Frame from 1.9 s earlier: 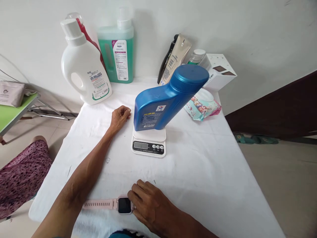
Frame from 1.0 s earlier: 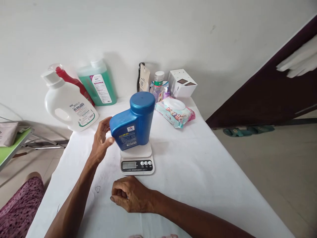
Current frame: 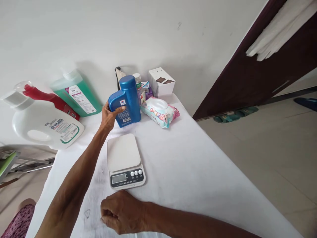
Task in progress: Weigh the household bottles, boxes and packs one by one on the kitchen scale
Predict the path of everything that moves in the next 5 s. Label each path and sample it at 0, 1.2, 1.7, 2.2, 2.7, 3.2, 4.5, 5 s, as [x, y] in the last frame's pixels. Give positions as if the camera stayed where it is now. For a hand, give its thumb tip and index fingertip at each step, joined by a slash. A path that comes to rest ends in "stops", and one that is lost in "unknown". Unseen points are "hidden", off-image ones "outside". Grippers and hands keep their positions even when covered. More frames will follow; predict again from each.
large white detergent jug: [46, 124] [47, 124] [39, 135] [52, 129] [100, 122] [99, 125] [103, 122] [103, 122]
left hand: [125, 108]/[119, 100] [32, 130]/[32, 136] [29, 133]/[29, 146] [14, 149]/[26, 165] [77, 137]/[76, 150] [44, 141]/[74, 148] unknown
right hand: [104, 224]/[109, 220] [106, 220]/[107, 224] [104, 220]/[108, 222] [104, 218]/[109, 221] [104, 219]/[108, 221] [103, 218]/[107, 222] stops

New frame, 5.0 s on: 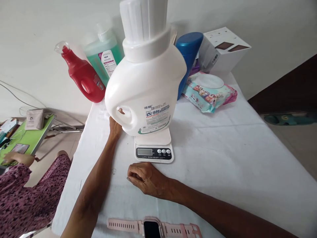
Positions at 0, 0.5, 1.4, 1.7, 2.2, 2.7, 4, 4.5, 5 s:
large white detergent jug: [146, 87] [173, 82] [239, 71] [228, 79] [231, 71] [234, 74] stops
red detergent bottle: [85, 77] [85, 77] [85, 77] [85, 77] [85, 77] [85, 77] hidden [94, 96] [138, 95]
right hand: [131, 177]/[135, 181] [130, 182]/[132, 183] [129, 183]/[137, 180] [129, 179]/[137, 181] [128, 177]/[135, 179] [133, 181]/[134, 183] [131, 180]/[132, 183] [131, 181]/[134, 183] [130, 179]/[133, 182]

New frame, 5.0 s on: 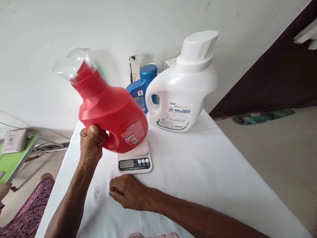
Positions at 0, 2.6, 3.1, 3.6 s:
left hand: [94, 126]/[92, 142] [102, 130]/[103, 142] [98, 130]/[106, 141] [88, 131]/[100, 140]
right hand: [112, 195]/[115, 197] [100, 235]/[101, 237] unknown

